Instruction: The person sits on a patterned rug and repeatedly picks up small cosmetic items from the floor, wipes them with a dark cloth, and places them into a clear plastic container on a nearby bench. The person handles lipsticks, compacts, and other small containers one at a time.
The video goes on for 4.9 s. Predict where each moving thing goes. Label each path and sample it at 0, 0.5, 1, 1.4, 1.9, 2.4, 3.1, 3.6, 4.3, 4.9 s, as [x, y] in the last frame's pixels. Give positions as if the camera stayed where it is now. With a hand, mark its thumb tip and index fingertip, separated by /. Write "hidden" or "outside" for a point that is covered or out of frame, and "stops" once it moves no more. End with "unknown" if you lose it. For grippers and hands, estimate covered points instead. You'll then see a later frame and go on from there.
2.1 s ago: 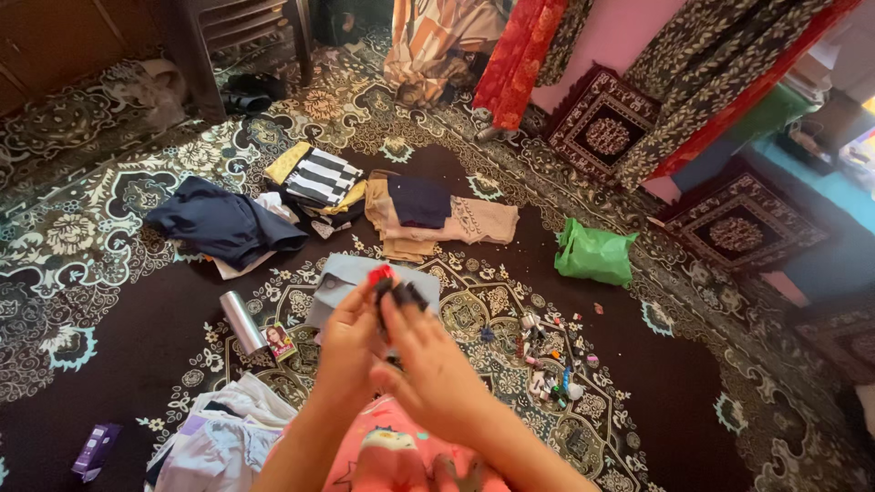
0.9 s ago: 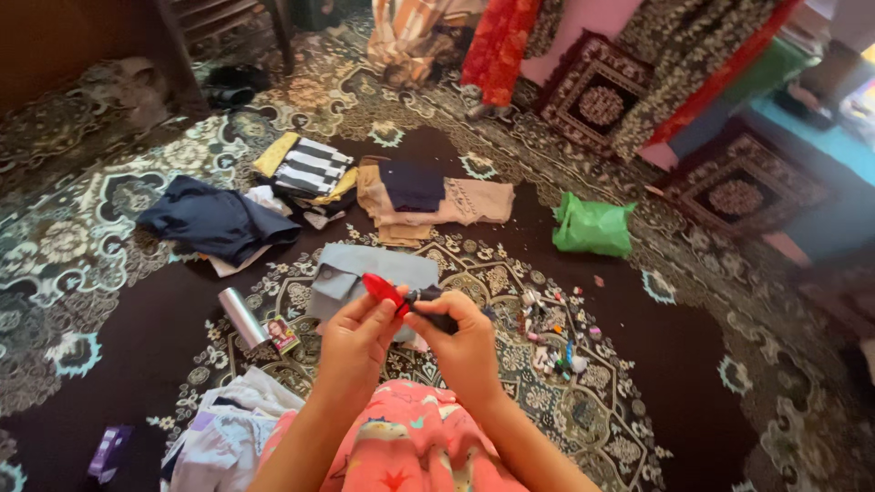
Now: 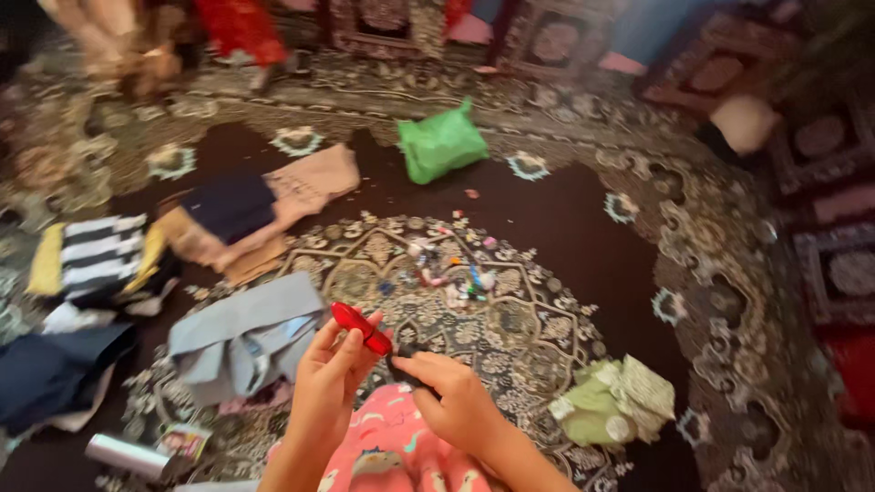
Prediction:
red lipstick tube: [361, 328] [668, 233] [831, 124] [865, 44] outside outside outside outside outside hidden
small dark cloth: [407, 366] [670, 291] [817, 178] [844, 100] outside outside outside outside outside outside
left hand: [352, 330]/[363, 316] [644, 246]/[636, 238] [796, 147]/[788, 142] [846, 66]/[835, 64] outside outside outside outside outside [799, 42]/[786, 47]
right hand: [417, 386]/[398, 359] [653, 276]/[643, 282] [808, 166]/[796, 161] [834, 89]/[822, 92] outside outside outside outside outside outside

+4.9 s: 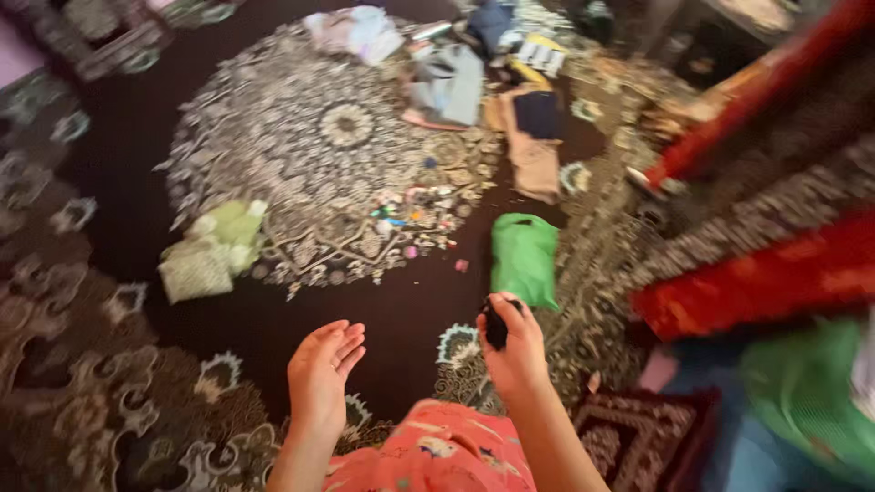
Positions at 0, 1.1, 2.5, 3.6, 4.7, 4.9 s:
small dark cloth: [496, 323] [439, 109] [393, 157] outside outside outside
pink-capped cosmetic tube: hidden hidden [397, 152] outside outside outside
left hand: [334, 334]/[343, 327] [306, 98]/[311, 100] [372, 147]/[376, 155] outside outside outside
right hand: [502, 301]/[502, 299] [447, 97]/[450, 100] [387, 151]/[387, 157] outside outside outside

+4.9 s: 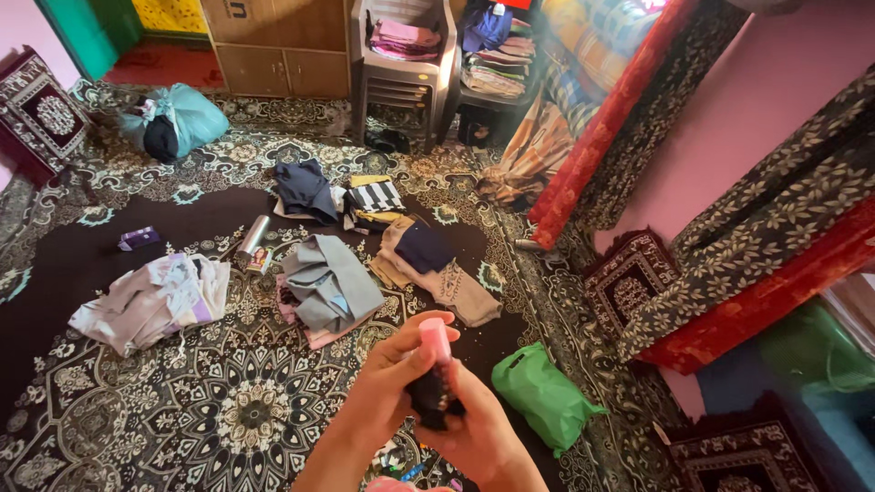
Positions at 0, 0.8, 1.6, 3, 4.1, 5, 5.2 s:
small dark cloth: [432, 396] [442, 403] [437, 320] [405, 349] [408, 392] outside outside
pink-capped cosmetic tube: [436, 344] [428, 350] [426, 351] [388, 324] [369, 386] outside outside
left hand: [428, 346]/[450, 342] [420, 351]/[438, 339] [403, 337]/[430, 342] [379, 340]/[392, 335] [366, 393]/[371, 386] outside/[494, 463] outside
right hand: [455, 364]/[431, 364] [453, 354]/[449, 395] [445, 341]/[432, 321] [391, 409]/[393, 345] [382, 444]/[400, 399] outside outside

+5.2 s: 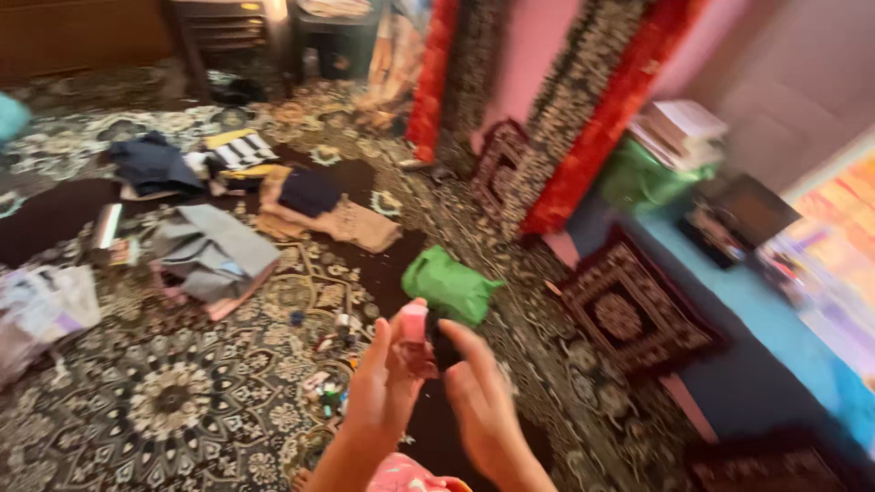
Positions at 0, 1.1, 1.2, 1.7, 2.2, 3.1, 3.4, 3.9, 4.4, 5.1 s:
small dark cloth: [446, 347] [817, 357] [828, 345] [865, 299] [819, 256] [757, 275] [720, 271] [582, 276] [457, 283] [391, 325]
pink-capped cosmetic tube: [414, 332] [810, 335] [821, 323] [866, 285] [806, 248] [750, 239] hidden hidden hidden hidden
left hand: [377, 313]/[424, 295] [803, 332]/[807, 326] [822, 312]/[824, 315] [867, 282]/[862, 272] [815, 245]/[803, 240] [748, 260]/[737, 259] [697, 277]/[686, 272] [569, 430]/[555, 429] [434, 427]/[424, 423] [274, 394]/[274, 393]
right hand: [446, 369]/[445, 335] [849, 341]/[819, 347] [853, 333]/[834, 337] outside/[868, 290] [817, 243]/[805, 254] [757, 272]/[751, 270] [720, 264]/[710, 259] [584, 272]/[574, 266] [452, 276]/[446, 273] [392, 311]/[388, 315]

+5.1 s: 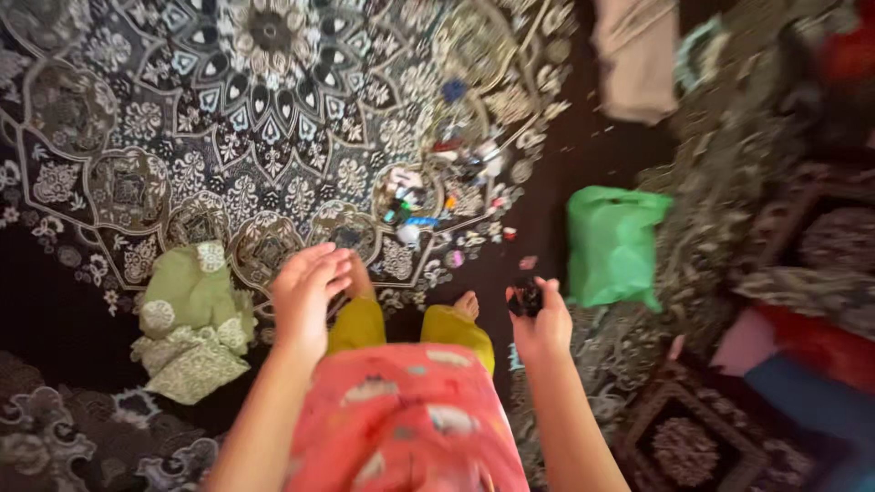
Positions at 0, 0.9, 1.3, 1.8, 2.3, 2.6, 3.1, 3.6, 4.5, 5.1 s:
small dark cloth: [526, 297] [461, 247] [446, 231] [445, 220] [451, 248] [456, 264] [462, 282] [477, 285] [509, 289] [722, 302]
gold and black lipstick: hidden hidden [439, 224] [434, 215] [438, 245] [443, 257] [446, 274] [446, 296] [506, 271] [624, 333]
left hand: [328, 260]/[331, 248] [406, 261]/[408, 261] [427, 223]/[431, 222] [422, 227]/[424, 222] [425, 242]/[434, 242] [429, 247]/[441, 252] [431, 273]/[437, 270] [436, 289]/[445, 296] [509, 278]/[516, 259] [633, 317]/[649, 304]
right hand: [548, 283]/[538, 280] [469, 232]/[467, 242] [438, 224]/[435, 228] [433, 214]/[435, 214] [432, 239]/[442, 238] [439, 259]/[448, 253] [452, 276]/[456, 266] [463, 273]/[452, 266] [527, 258]/[513, 270] [646, 386]/[682, 323]

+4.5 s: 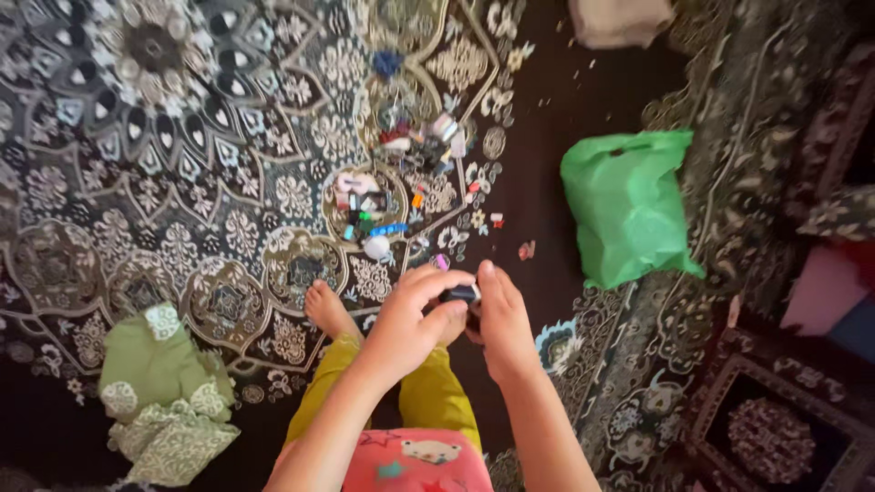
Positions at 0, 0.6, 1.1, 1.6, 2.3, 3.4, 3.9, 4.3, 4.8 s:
small dark cloth: [473, 316] outside hidden hidden hidden outside outside outside outside
gold and black lipstick: [461, 294] [621, 457] hidden hidden hidden outside outside outside outside
left hand: [460, 306]/[467, 277] [626, 454]/[664, 396] unknown
right hand: [490, 267]/[475, 287] outside unknown

